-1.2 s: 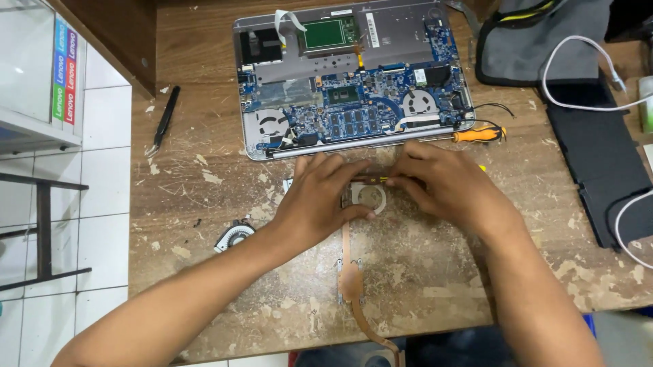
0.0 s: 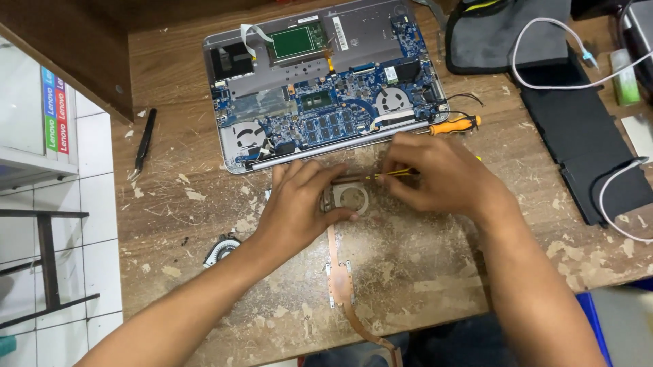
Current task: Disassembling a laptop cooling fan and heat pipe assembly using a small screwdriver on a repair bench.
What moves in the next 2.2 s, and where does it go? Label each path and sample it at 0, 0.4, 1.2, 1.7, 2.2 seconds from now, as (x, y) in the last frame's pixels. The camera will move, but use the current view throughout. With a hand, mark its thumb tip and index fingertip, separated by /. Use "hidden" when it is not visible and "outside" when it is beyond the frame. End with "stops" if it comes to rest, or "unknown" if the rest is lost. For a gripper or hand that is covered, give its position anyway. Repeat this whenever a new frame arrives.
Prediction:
small yellow screwdriver: (408, 171) (402, 174) (387, 178) (390, 172) (408, 179)
right hand: (383, 184)/(389, 178) (379, 183)/(380, 182) (356, 187)/(358, 183) (362, 181)/(370, 177) (387, 192)/(392, 187)

